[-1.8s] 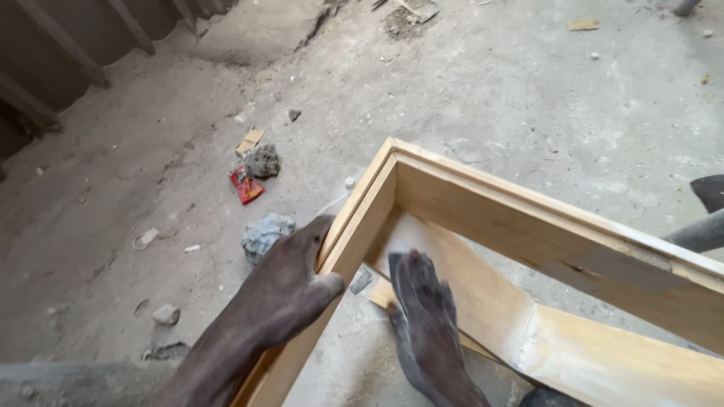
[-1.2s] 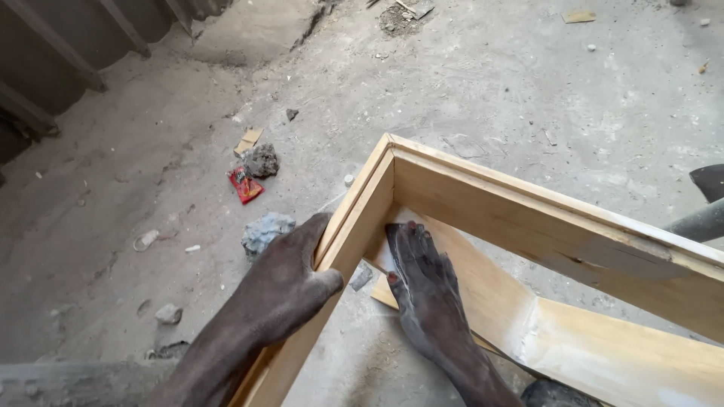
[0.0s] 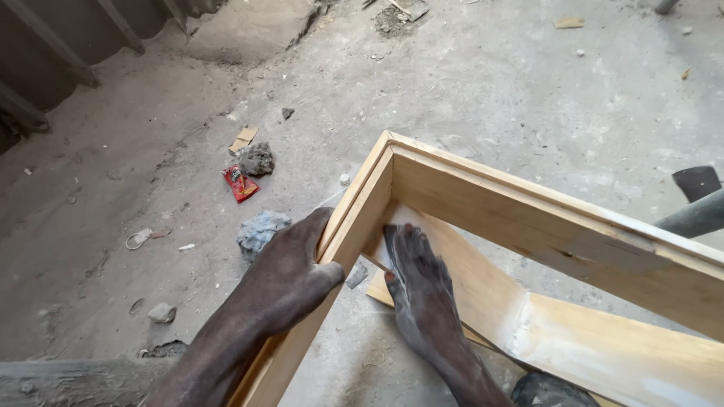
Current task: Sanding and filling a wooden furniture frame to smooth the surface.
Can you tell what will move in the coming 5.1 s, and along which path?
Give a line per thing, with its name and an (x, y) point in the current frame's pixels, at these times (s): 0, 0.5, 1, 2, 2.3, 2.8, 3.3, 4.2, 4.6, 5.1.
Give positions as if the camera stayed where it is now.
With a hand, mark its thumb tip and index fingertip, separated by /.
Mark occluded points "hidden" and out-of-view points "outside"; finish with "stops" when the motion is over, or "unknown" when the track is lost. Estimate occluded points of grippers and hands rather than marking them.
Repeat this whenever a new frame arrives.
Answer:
light wooden furniture frame: (543, 240) (548, 239) (548, 242) (552, 249) (549, 244) (547, 241) (545, 241) (554, 239) stops
dark sandpaper block: (395, 240) (400, 270) (391, 277) (395, 231) (395, 241) (393, 235) (393, 257) (395, 273) (402, 265) (395, 221)
right hand: (390, 279)/(402, 232) (397, 311)/(408, 259) (387, 316)/(399, 264) (385, 269)/(401, 223) (387, 285)/(399, 235) (392, 277)/(397, 231) (392, 303)/(396, 251) (386, 302)/(397, 252) (394, 296)/(400, 243) (388, 268)/(400, 219)

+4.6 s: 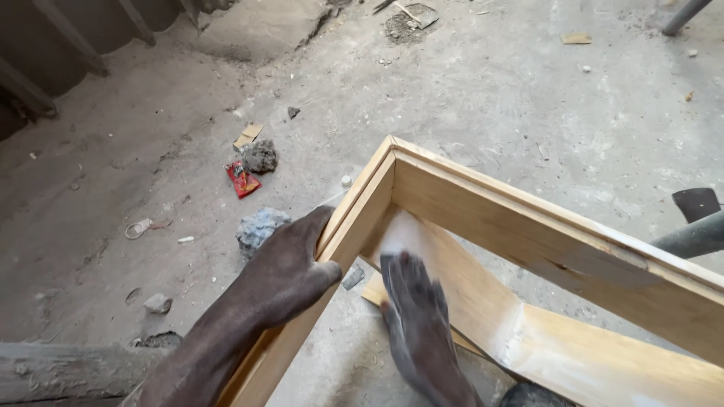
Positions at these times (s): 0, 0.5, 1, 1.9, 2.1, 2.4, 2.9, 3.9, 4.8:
light wooden furniture frame: (540, 250) (537, 246) (533, 243) (539, 240) (543, 249) (547, 245) (551, 254) (542, 247) (556, 248)
dark sandpaper block: (391, 269) (387, 227) (386, 245) (398, 278) (384, 246) (386, 244) (387, 242) (395, 286) (388, 251)
left hand: (331, 275)/(337, 222) (337, 270)/(338, 217) (339, 268)/(339, 218) (344, 264)/(340, 216) (340, 270)/(341, 214) stops
right hand: (382, 299)/(391, 248) (379, 271)/(392, 225) (379, 284)/(392, 238) (404, 306)/(393, 260) (390, 282)/(387, 235) (393, 286)/(391, 239) (385, 284)/(392, 235) (392, 319)/(399, 268) (386, 287)/(390, 240)

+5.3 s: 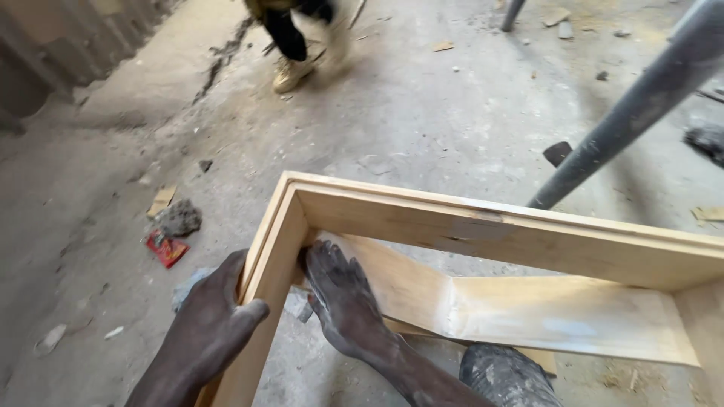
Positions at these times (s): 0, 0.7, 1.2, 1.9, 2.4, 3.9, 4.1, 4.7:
light wooden furniture frame: (458, 231) (457, 229) (449, 235) (457, 238) (464, 228) (474, 253) stops
dark sandpaper block: (309, 261) (312, 261) (318, 287) (315, 296) (432, 322) (499, 399) (520, 377) (519, 323)
left hand: (265, 306)/(252, 255) (266, 308)/(252, 255) (264, 311)/(255, 262) (263, 315)/(254, 264) (263, 314)/(245, 261) outside/(470, 321) (535, 400)/(503, 315) (524, 324)/(527, 293)
right hand: (312, 301)/(314, 254) (317, 301)/(316, 256) (321, 326)/(321, 276) (312, 338)/(318, 290) (438, 344)/(439, 305) (516, 367)/(484, 364) (531, 366)/(509, 361) (563, 339)/(527, 281)

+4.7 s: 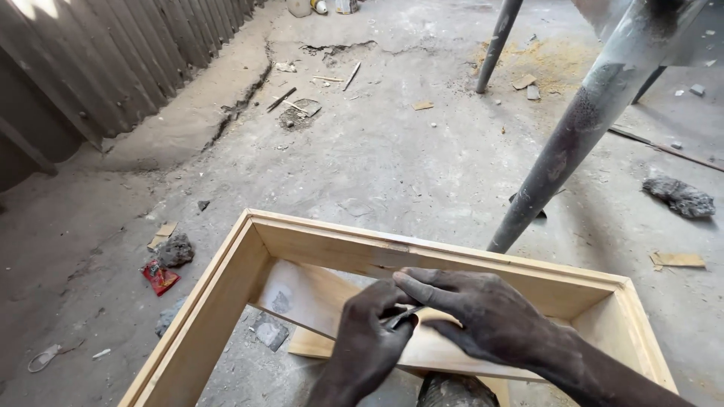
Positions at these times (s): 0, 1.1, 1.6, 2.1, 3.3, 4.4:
light wooden furniture frame: (381, 259) (393, 269) (395, 263) (395, 272) (397, 253) (404, 262)
dark sandpaper block: (400, 314) (493, 252) (422, 231) (346, 221) (414, 231) (429, 235)
left hand: (411, 318)/(414, 294) (211, 331)/(193, 307) (197, 342)/(196, 301) (232, 340)/(236, 292) (223, 329)/(222, 287) (219, 339)/(217, 296)
right hand: (428, 325)/(400, 279) (498, 269)/(524, 253) (428, 247)/(451, 235) (341, 231)/(359, 217) (407, 237)/(431, 236) (421, 245)/(437, 239)

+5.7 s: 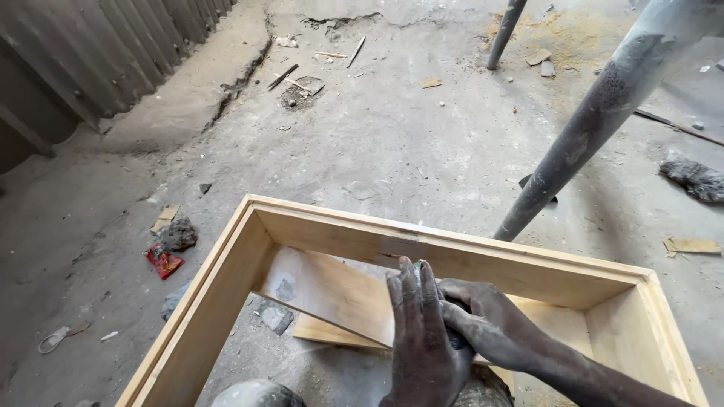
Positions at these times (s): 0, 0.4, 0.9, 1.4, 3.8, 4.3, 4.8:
light wooden furniture frame: (394, 248) (394, 248) (409, 250) (384, 245) (470, 271) (456, 259) (436, 284)
dark sandpaper block: (436, 300) (364, 222) (369, 210) (428, 229) hidden hidden outside
left hand: (473, 333)/(420, 268) (368, 262)/(374, 211) (387, 252)/(394, 200) (433, 267)/(439, 216) (459, 230)/(433, 233) (472, 211)/(432, 222) (465, 224)/(423, 229)
right hand: (434, 304)/(428, 311) (501, 234)/(495, 222) (496, 239)/(498, 251) (489, 254)/(499, 243) unknown

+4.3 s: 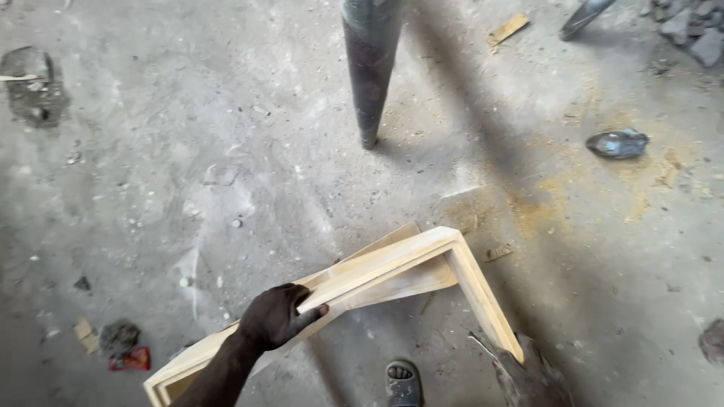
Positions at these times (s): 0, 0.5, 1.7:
light wooden furniture frame: (345, 283) (346, 291) (395, 262)
dark sandpaper block: hidden (487, 359) (362, 282)
left hand: (326, 308)/(306, 305) (329, 315)/(305, 311) (336, 326)/(324, 307)

